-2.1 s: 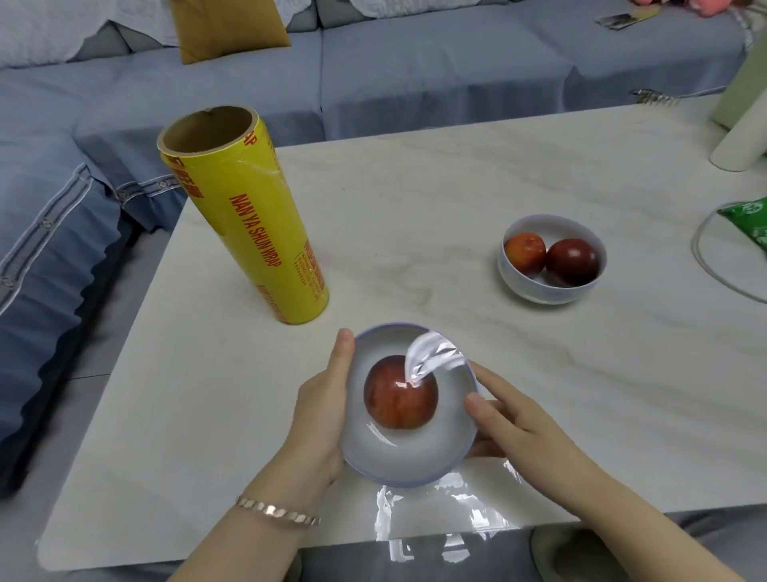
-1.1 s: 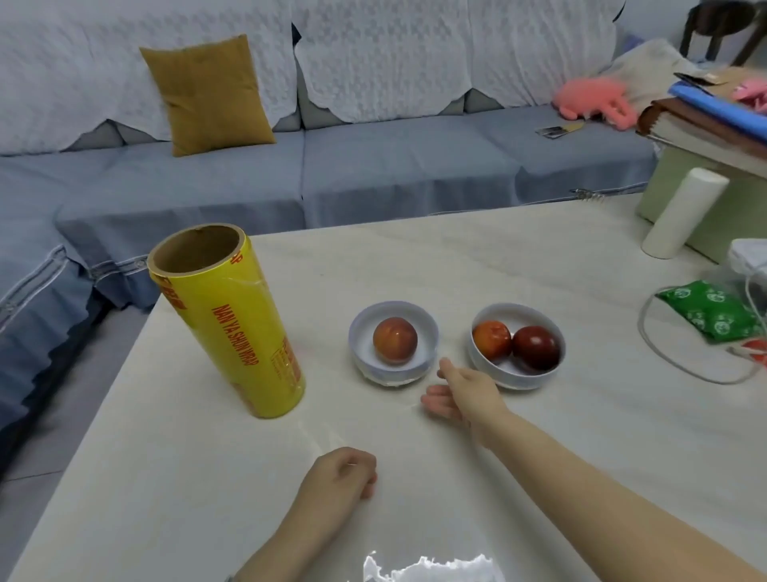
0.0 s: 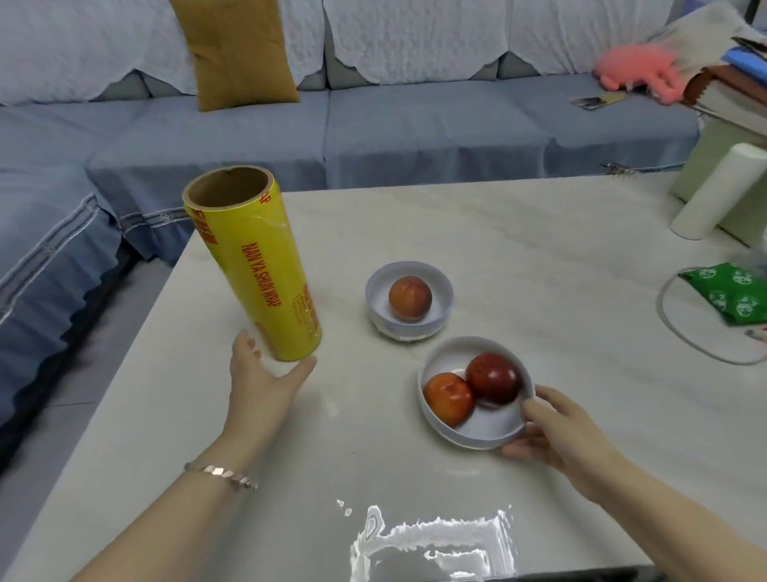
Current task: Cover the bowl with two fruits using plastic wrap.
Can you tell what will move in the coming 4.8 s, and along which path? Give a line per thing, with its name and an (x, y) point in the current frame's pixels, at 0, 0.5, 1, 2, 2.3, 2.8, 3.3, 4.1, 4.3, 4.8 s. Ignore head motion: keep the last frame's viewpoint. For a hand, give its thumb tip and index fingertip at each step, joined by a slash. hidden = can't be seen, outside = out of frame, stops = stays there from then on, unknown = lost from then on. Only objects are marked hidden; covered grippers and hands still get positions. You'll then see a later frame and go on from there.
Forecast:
bowl with two fruits: (476, 392) (412, 411) (419, 415) stops
yellow plastic wrap roll: (260, 270) (256, 274) (315, 408) (354, 435) (353, 438) (342, 446) (341, 445) (338, 427) (331, 408) (340, 379)
clear plastic wrap sheet: hidden hidden hidden hidden hidden hidden hidden (404, 364) (398, 352) (393, 345)
left hand: (314, 356)/(250, 326) (303, 286)/(225, 249) (357, 364)/(335, 328) (368, 404)/(353, 351) (370, 411)/(354, 357) (369, 436)/(342, 356) (380, 412)/(338, 355) (378, 385)/(330, 321) (372, 363)/(318, 305) (371, 328)/(315, 286)
right hand: (516, 408)/(503, 392) (456, 415)/(458, 387) (335, 334)/(349, 283) (430, 330)/(423, 345) (420, 340)/(425, 332) (425, 358)/(427, 367) (410, 342)/(411, 352) (388, 398)/(393, 402) (376, 417)/(391, 386) (367, 419)/(395, 398)

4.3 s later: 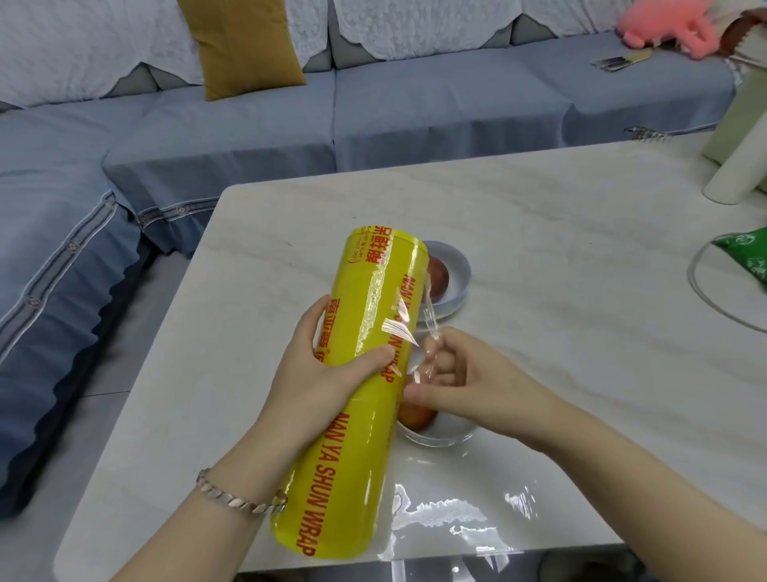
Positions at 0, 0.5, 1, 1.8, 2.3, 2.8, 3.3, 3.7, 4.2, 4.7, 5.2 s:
yellow plastic wrap roll: (355, 386) (362, 358) (363, 336) (361, 327) (390, 337) (447, 352) (401, 377) (375, 377) (370, 373) (347, 376) (358, 374)
clear plastic wrap sheet: (419, 330) (414, 323) (413, 330) (414, 342) (445, 309) (466, 334) (487, 360) (467, 386) (462, 384) (458, 383) (455, 389)
left hand: (394, 342)/(336, 286) (391, 307)/(332, 267) (387, 289)/(320, 255) (402, 288)/(314, 237) (396, 276)/(350, 231) (458, 314)/(430, 283) (436, 341)/(364, 281) (430, 348)/(341, 279) (396, 340)/(367, 333) (398, 354)/(331, 326) (408, 361)/(329, 308)
right hand: (399, 395)/(414, 364) (391, 397)/(418, 376) (386, 408)/(411, 386) (399, 389)/(419, 411) (434, 306)/(431, 329) (501, 309)/(491, 333) (538, 311)/(534, 330) (527, 340)/(521, 355) (518, 337)/(514, 353) (542, 343)/(537, 357) (534, 369)/(527, 381)

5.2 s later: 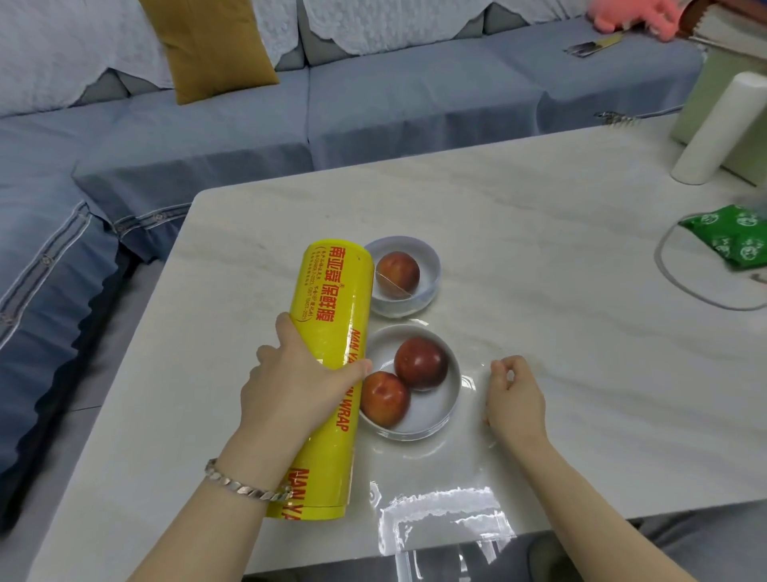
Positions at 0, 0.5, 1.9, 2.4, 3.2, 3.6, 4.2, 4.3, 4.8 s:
yellow plastic wrap roll: (322, 374) (319, 380) (310, 408) (297, 416) (300, 422) (307, 425) (313, 422) (311, 421) (302, 423)
clear plastic wrap sheet: (424, 384) (422, 386) (398, 398) (397, 400) (409, 408) (412, 401) stops
left hand: (371, 359)/(291, 310) (366, 356)/(295, 321) (340, 363)/(283, 359) (326, 373)/(278, 376) (334, 369)/(327, 337) (330, 314)/(339, 306) (332, 313)/(343, 322) (332, 313)/(341, 321) (324, 312)/(334, 321)
right hand: (502, 359)/(496, 371) (498, 357)/(491, 370) (448, 355)/(438, 375) (448, 358)/(437, 377) (376, 327)/(378, 299) (336, 317)/(350, 329) (347, 313)/(352, 320) (344, 313)/(349, 321) (336, 318)/(339, 321)

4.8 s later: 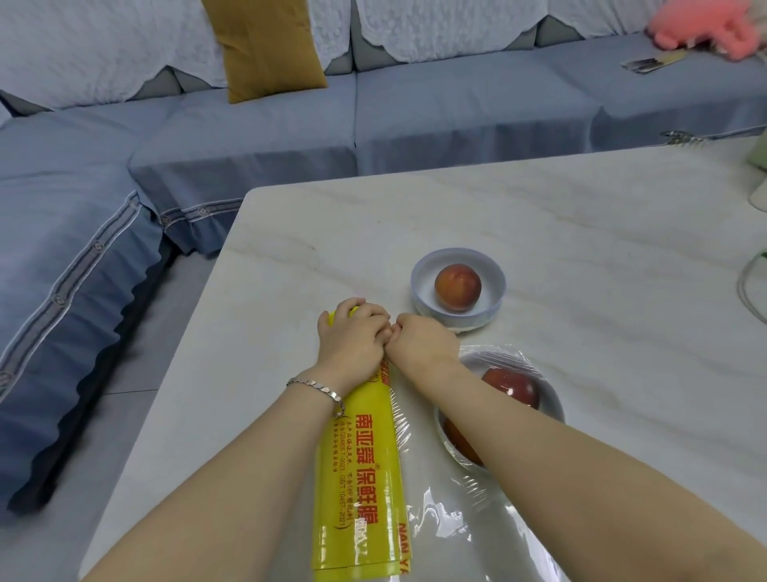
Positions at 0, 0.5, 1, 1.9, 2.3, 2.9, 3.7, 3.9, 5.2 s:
yellow plastic wrap roll: (357, 434) (353, 437) (361, 438) (365, 436) (362, 436) (363, 436) (362, 435) (360, 436) (351, 405)
left hand: (385, 321)/(393, 331) (366, 317)/(368, 301) (382, 335)/(341, 333) (387, 336)/(345, 337) (380, 335)/(343, 338) (380, 335)/(345, 337) (378, 334)/(343, 337) (381, 336)/(336, 336) (375, 361)/(335, 351)
right hand: (398, 328)/(398, 331) (421, 323)/(404, 323) (378, 362)/(390, 360) (414, 366)/(394, 375) (379, 401)/(401, 406) (413, 395)/(394, 402) (413, 439)/(407, 420) (412, 439)/(397, 461) (427, 458)/(402, 468)

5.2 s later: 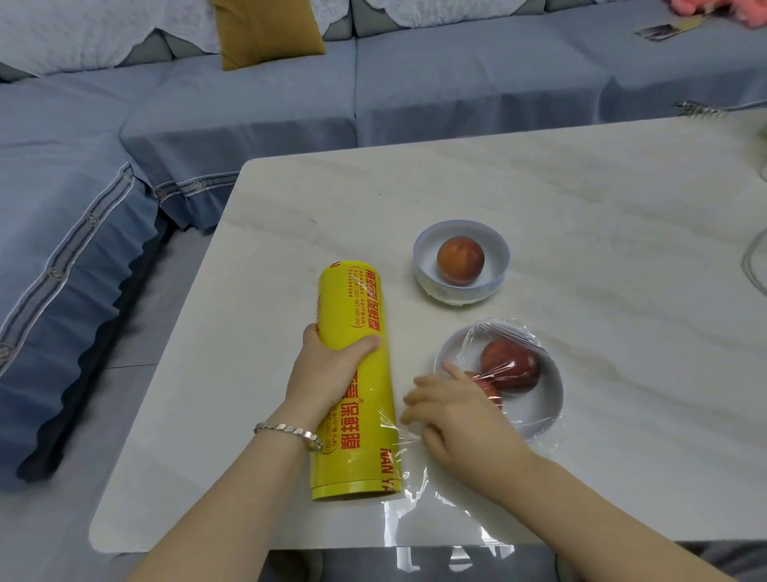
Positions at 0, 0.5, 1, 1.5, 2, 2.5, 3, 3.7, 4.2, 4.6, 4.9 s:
bowl with two fruits: (500, 383) (500, 383) (500, 383) (500, 383) (500, 383) (500, 383) (500, 380) (500, 387) (474, 397) stops
yellow plastic wrap roll: (354, 376) (355, 377) (355, 376) (352, 378) (344, 359) (352, 335) (333, 194) (336, 202) stops
clear plastic wrap sheet: (489, 389) (490, 389) (491, 389) (492, 386) (495, 385) (495, 385) (495, 385) (499, 387) (473, 397) (477, 393) (477, 390)
left hand: (377, 332)/(337, 324) (378, 333)/(336, 323) (380, 333)/(337, 324) (373, 333)/(334, 324) (338, 282)/(338, 305) (392, 317)/(323, 256) (379, 201)/(292, 174) (451, 339)/(450, 367) (431, 357)/(426, 342) (420, 334)/(425, 340) (426, 331)/(428, 340)
right hand: (430, 426)/(404, 436) (381, 426)/(404, 442) (418, 432)/(391, 422) (441, 465)/(434, 490) (312, 373)/(358, 294) (359, 188)/(363, 212) (510, 319)/(497, 311) (515, 321)/(517, 336) (508, 358)/(509, 341) (449, 345)/(464, 347) (469, 323)/(469, 332)

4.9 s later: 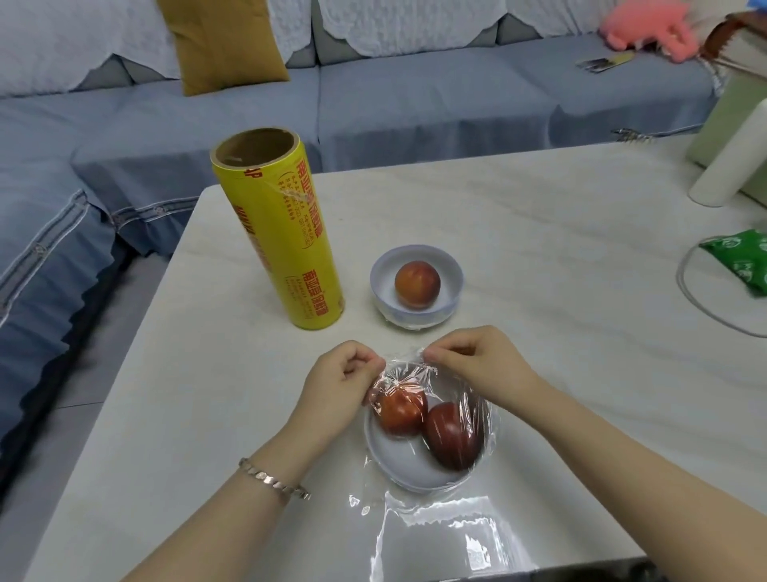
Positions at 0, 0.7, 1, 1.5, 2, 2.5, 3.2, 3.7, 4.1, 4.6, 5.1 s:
bowl with two fruits: (428, 427) (428, 427) (428, 427) (428, 427) (428, 427) (428, 427) (425, 423) (406, 405) (405, 405) (406, 403) (414, 408)
clear plastic wrap sheet: (428, 419) (430, 418) (427, 411) (424, 406) (424, 414) (427, 424) (440, 419) (420, 402) (420, 404) (426, 398) (422, 406)
left hand: (379, 360)/(380, 369) (381, 361)/(385, 374) (370, 345)/(375, 364) (361, 328)/(367, 351) (344, 340)/(357, 353) (340, 371)/(340, 359) (462, 482)/(434, 343) (471, 414)/(383, 329) (457, 455)/(412, 329) (453, 452)/(408, 330) (476, 419)/(386, 343)
right hand: (420, 350)/(419, 359) (421, 356)/(453, 369) (433, 334)/(444, 355) (435, 324)/(439, 338) (445, 320)/(445, 341) (458, 340)/(473, 383) (482, 348)/(485, 359) (463, 356)/(456, 388) (464, 348)/(464, 361) (493, 332)/(490, 341) (462, 359)/(454, 381)

